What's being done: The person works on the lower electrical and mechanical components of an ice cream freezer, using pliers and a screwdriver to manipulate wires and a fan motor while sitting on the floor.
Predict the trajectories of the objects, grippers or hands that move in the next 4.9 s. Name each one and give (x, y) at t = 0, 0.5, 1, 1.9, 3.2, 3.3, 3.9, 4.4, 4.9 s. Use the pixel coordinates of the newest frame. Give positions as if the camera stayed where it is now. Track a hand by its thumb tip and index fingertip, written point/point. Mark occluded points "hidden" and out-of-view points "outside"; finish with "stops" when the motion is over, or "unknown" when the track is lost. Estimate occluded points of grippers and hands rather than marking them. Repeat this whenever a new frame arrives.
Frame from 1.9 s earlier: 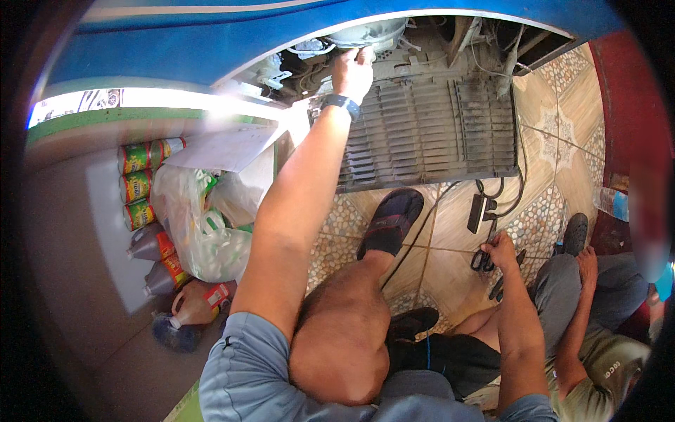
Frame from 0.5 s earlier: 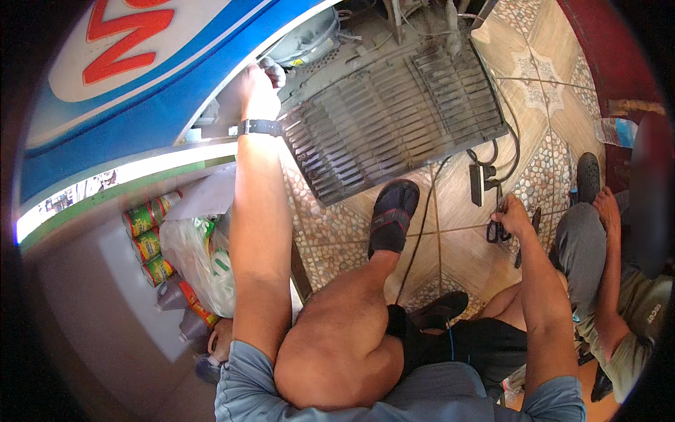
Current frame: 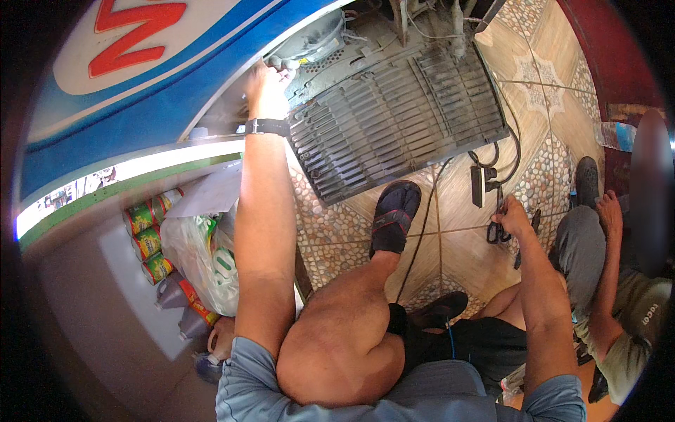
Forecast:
left hand: (252, 52)/(273, 59) (254, 54)/(295, 64) (252, 58)/(283, 66) (260, 55)/(291, 62) (268, 50)/(289, 46) (268, 48)/(291, 45) (268, 47)/(288, 47) (272, 45)/(291, 48) (268, 48)/(284, 49)
right hand: (494, 219)/(506, 207) (500, 211)/(511, 201) (384, 42)/(415, 18) (385, 49)/(414, 16) (505, 212)/(516, 197) (507, 212)/(518, 196) (504, 212)/(513, 198) stops

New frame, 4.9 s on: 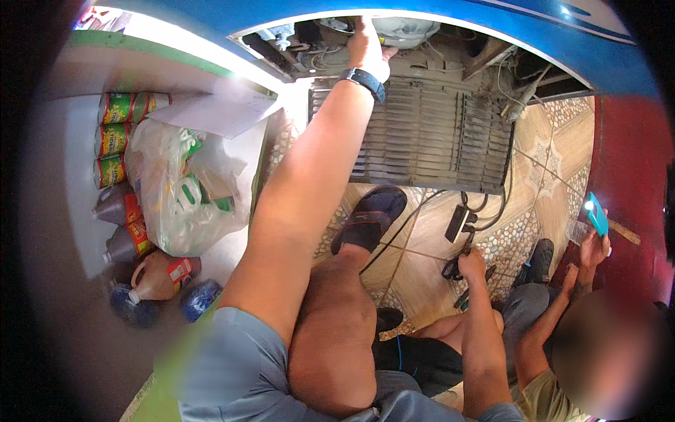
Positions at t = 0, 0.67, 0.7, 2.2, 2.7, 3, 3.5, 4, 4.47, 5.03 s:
left hand: (361, 7)/(364, 17) (358, 7)/(362, 16) (358, 7)/(362, 17) (362, 5)/(361, 19) (361, 4)/(359, 18) (363, 5)/(362, 16) (364, 2)/(363, 16) (354, 6)/(357, 20) (360, 8)/(370, 14) (369, 4)/(379, 10)
right hand: (463, 256)/(475, 248) (461, 257)/(477, 248) (461, 257)/(478, 249) (461, 257)/(478, 248) (459, 255)/(478, 246) (460, 256)/(479, 247) (459, 256)/(479, 246) (467, 103)/(472, 114) (478, 57)/(479, 74) (463, 86)/(475, 87)

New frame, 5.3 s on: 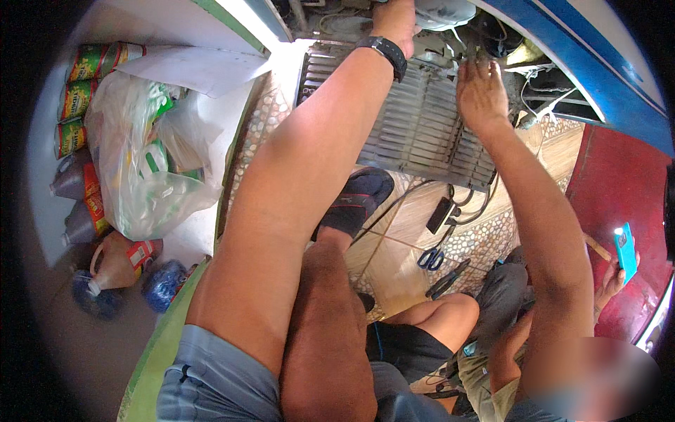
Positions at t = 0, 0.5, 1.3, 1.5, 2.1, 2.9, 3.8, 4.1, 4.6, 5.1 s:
right hand: (464, 80)/(467, 62) (484, 71)/(479, 51) (494, 77)/(495, 69) (489, 74)/(489, 66) (491, 73)/(491, 66) (492, 69)/(488, 55) (478, 70)/(476, 58) (474, 70)/(476, 62) (452, 62)/(452, 50) (470, 68)/(469, 57)

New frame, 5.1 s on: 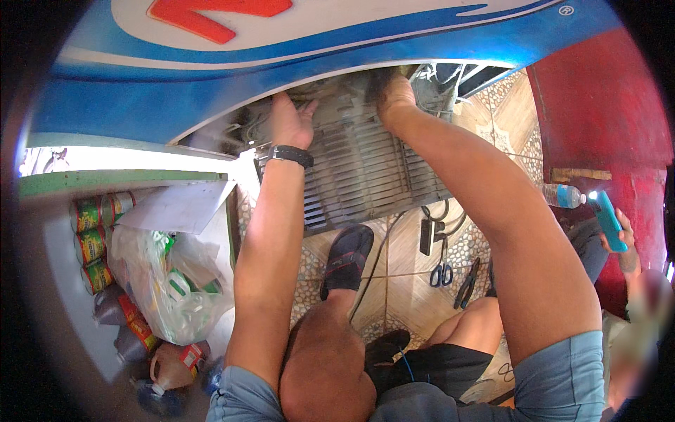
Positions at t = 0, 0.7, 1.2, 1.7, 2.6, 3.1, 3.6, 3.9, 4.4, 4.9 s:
right hand: (385, 101)/(382, 91) (378, 100)/(378, 89) (386, 89)/(389, 77) (392, 100)/(392, 94) (389, 95)/(388, 81) (384, 91)/(380, 75) (383, 96)/(388, 85) (381, 100)/(389, 85) (387, 93)/(387, 83) (385, 96)/(390, 89)

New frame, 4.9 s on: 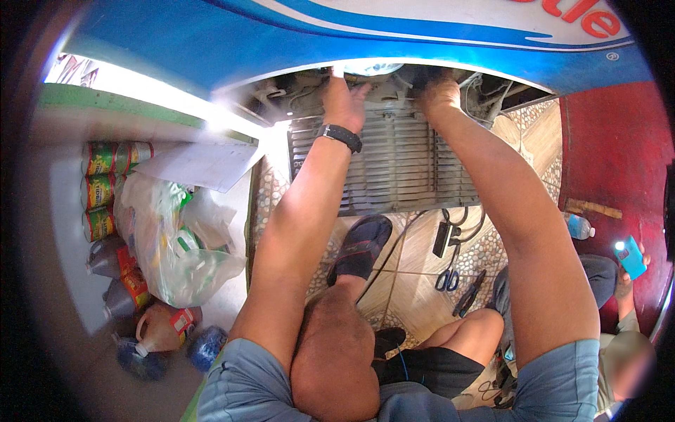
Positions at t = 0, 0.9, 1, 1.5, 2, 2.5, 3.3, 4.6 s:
left hand: (334, 59)/(337, 63) (354, 182)/(347, 170) (339, 211)/(332, 198) (307, 275)/(295, 264) (306, 259)/(301, 239) (394, 170)/(391, 149) (434, 207)/(436, 194) (302, 208)/(302, 202)
right hand: (425, 95)/(429, 89) (411, 170)/(411, 146) (415, 222)/(420, 202) (393, 285)/(399, 275) (384, 285)/(392, 266) (391, 277)/(391, 271) (392, 283)/(394, 281) (442, 284)/(451, 279)

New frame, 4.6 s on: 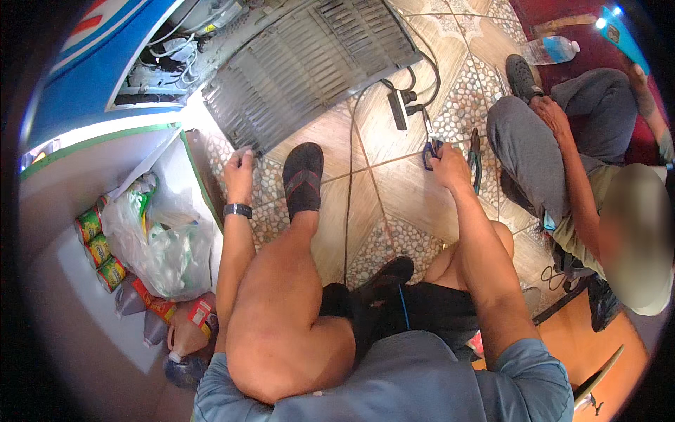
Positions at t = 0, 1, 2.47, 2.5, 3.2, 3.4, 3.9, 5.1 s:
screwdriver with blue and black handle: hidden hidden (191, 102) (191, 101) (193, 94) (193, 93) (189, 88) (212, 66)
left hand: (248, 151)/(249, 149) (254, 164)/(255, 161) (208, 71)/(209, 65) (207, 70)/(208, 64) (209, 65)/(203, 58) (209, 65)/(201, 59) (206, 64)/(202, 60) (199, 74)/(203, 74)
right hand: (433, 161)/(442, 153) (480, 114)/(492, 104) (232, 109)/(239, 99) (230, 108)/(238, 98) (230, 103)/(236, 95) (229, 104)/(236, 95) (228, 94)/(228, 99) (223, 107)/(218, 114)

